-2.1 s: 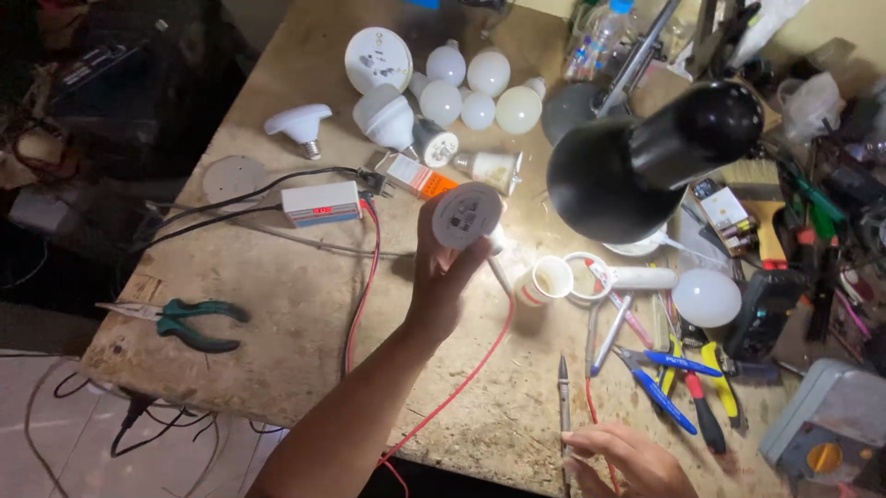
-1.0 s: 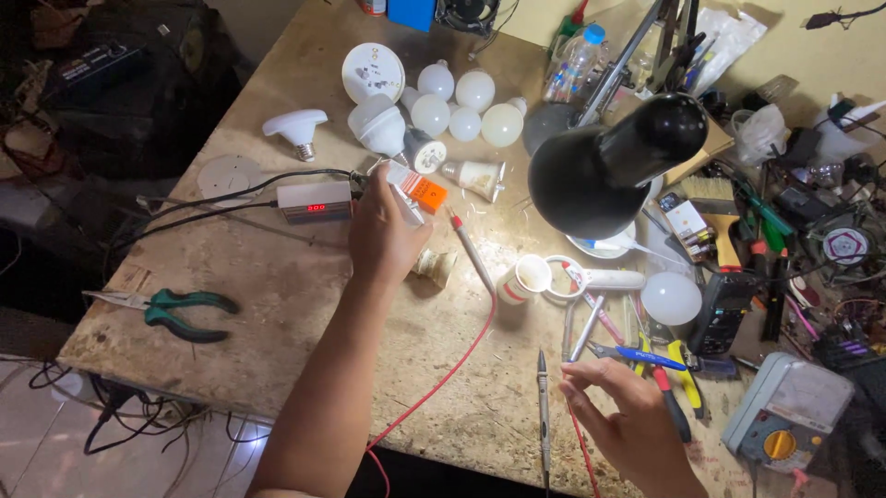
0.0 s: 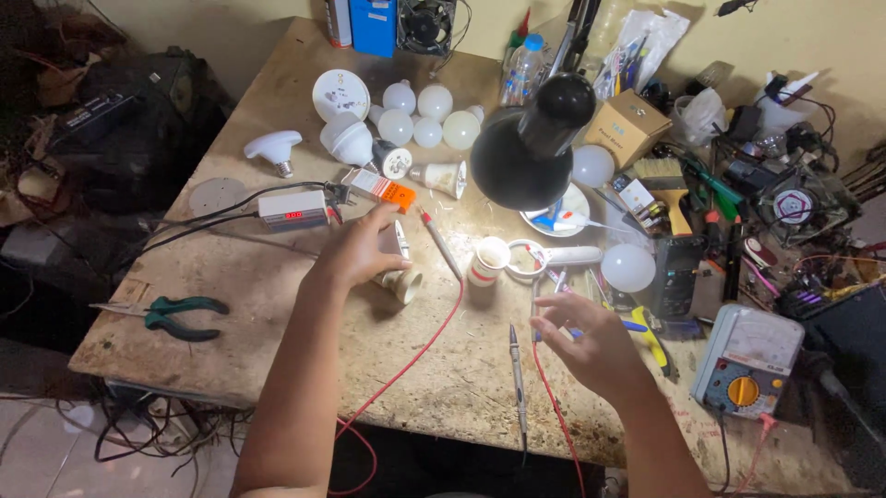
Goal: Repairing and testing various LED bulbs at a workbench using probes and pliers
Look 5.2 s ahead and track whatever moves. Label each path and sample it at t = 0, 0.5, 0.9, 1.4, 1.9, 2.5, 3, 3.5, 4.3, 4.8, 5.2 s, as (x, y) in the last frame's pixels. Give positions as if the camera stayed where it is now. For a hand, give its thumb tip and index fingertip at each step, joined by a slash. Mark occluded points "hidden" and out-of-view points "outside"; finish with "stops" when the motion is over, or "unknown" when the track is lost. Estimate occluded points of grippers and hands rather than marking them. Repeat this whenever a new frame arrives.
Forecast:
large white LED bulb: hidden hidden (546, 227) (558, 218) hidden hidden hidden (587, 249) (532, 313) (513, 315) (512, 309)
black desk lamp: (530, 145) (530, 145) (569, 149) (573, 153) (573, 152) (573, 161) (569, 164) (576, 150) (567, 148) stops
left hand: (403, 264)/(396, 209) (516, 199)/(457, 102) (627, 100)/(559, 91) (629, 99)/(556, 83) (616, 107)/(547, 82) (599, 120)/(539, 79) (597, 124)/(542, 83) (618, 117)/(557, 89) (506, 257)/(503, 264) (473, 255)/(482, 267) (445, 250)/(474, 264)
right hand: (535, 324)/(531, 304) (529, 242)/(542, 220) (587, 183)/(535, 181) (604, 186)/(537, 177) (582, 214)/(564, 183) (562, 224)/(556, 175) (597, 214)/(572, 177) (572, 273)/(615, 225) (582, 322)/(532, 304) (573, 323)/(527, 301) (536, 340)/(540, 295)

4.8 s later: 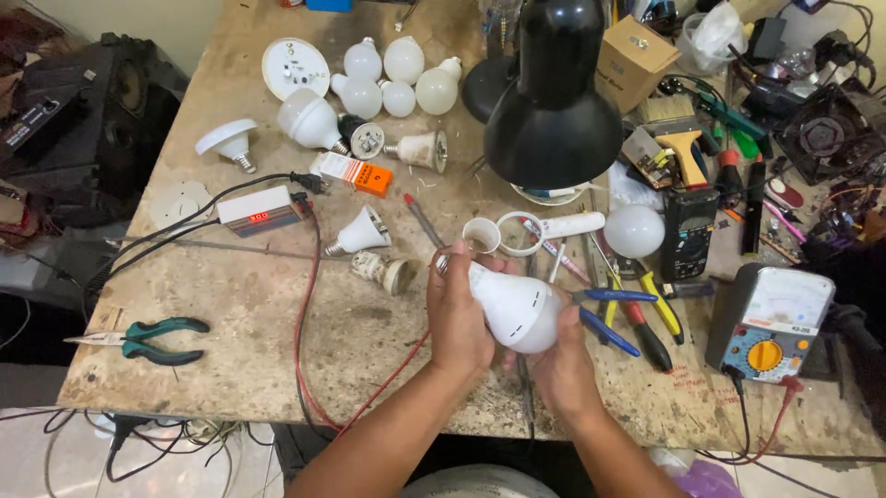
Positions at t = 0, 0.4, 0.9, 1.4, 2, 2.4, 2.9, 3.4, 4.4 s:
large white LED bulb: (509, 306) (508, 300) (528, 306) (530, 308) (455, 259) (454, 260) (448, 265) (443, 292) (460, 344)
left hand: (459, 245)/(471, 256) (428, 242)/(462, 252) (468, 257)/(474, 274) (465, 259)/(485, 265) (374, 252)/(397, 244) (370, 253)/(394, 245) (364, 258)/(386, 244) (356, 286)/(378, 267) (463, 328)/(449, 320)
right hand: (575, 312)/(526, 285) (535, 336)/(539, 278) (549, 338)/(557, 283) (570, 333)/(559, 278) (680, 324)/(646, 287) (674, 319)/(646, 288) (565, 242)/(577, 211) (526, 185)/(534, 164) (583, 276)/(583, 236)

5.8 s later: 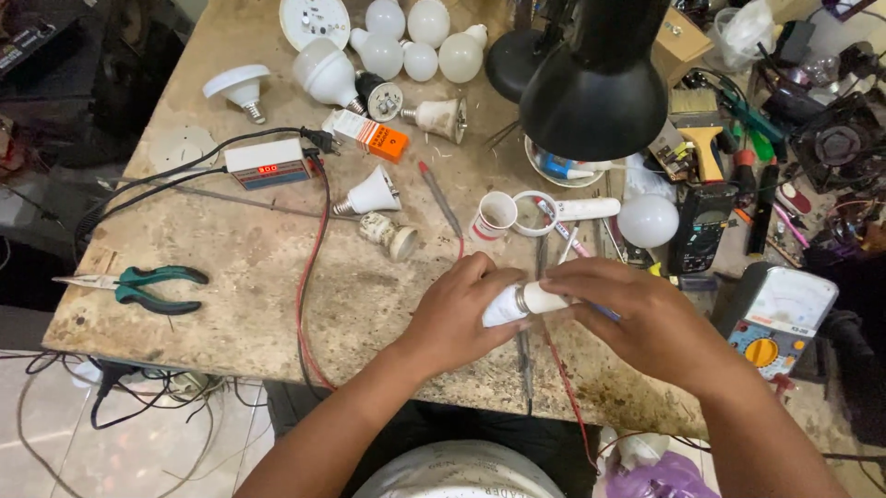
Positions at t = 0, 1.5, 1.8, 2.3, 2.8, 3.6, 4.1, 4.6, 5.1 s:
large white LED bulb: (498, 307) (491, 304) (501, 305) (504, 307) (480, 298) (477, 298) (481, 292) (485, 292) (488, 290)
small white bulb socket: (544, 296) (538, 304) (541, 307) (553, 313) (562, 321) (559, 329) (567, 325) stops
left hand: (530, 328)/(523, 276) (503, 320)/(506, 281) (505, 324)/(513, 284) (509, 315)/(519, 292) (513, 315)/(521, 294) (520, 312)/(525, 302) (526, 314)/(537, 296) (529, 314)/(541, 299) (535, 315)/(543, 303)
right hand: (569, 312)/(542, 284) (547, 314)/(551, 294) (539, 332)/(546, 294) (556, 333)/(551, 289) (578, 338)/(574, 318) (555, 360)/(560, 294) (558, 345)/(561, 312) (561, 363)/(569, 299) (566, 354)/(572, 330)

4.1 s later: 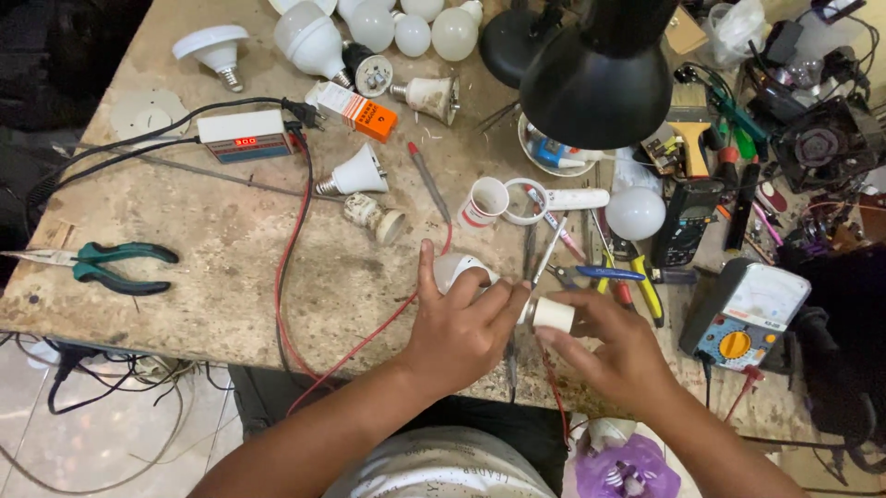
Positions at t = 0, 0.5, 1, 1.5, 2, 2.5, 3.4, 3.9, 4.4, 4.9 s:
large white LED bulb: (469, 281) (474, 281) (477, 278) (477, 283) (492, 280) (501, 277) (557, 166) (679, 53) (690, 39) (685, 31)
small white bulb socket: (554, 315) (554, 320) (556, 320) (553, 320) (554, 342) (557, 361) (544, 314) (591, 261) (643, 254) (634, 263)
left hand: (515, 304)/(526, 286) (518, 304)/(530, 289) (524, 305)/(532, 293) (522, 310)/(532, 289) (523, 315)/(538, 297) (539, 319)/(549, 314) (550, 329)/(563, 252) (630, 259)/(666, 194) (642, 253)/(659, 165) (639, 266)/(669, 176)
right hand: (544, 335)/(548, 302) (546, 353)/(556, 289) (550, 344)/(557, 320) (545, 327)/(553, 302) (571, 365)/(553, 332) (574, 388)/(555, 350) (554, 354)/(543, 288) (605, 293)/(600, 257) (624, 303)/(620, 269) (627, 292)/(632, 276)

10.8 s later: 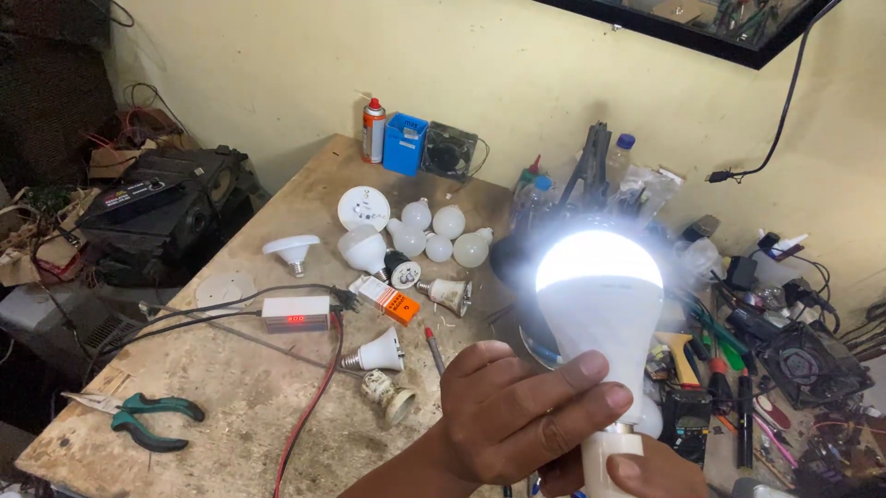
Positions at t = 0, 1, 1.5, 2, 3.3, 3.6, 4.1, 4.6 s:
large white LED bulb: (601, 311) (600, 312) (571, 326) (593, 369) (357, 415) (334, 441) stops
small white bulb socket: hidden hidden (448, 275) (492, 304) outside outside outside outside
left hand: (584, 450)/(622, 390) (583, 462)/(602, 376) (503, 309)/(502, 275) (545, 345)/(548, 312) (369, 469)/(369, 444) (349, 495)/(350, 467) stops

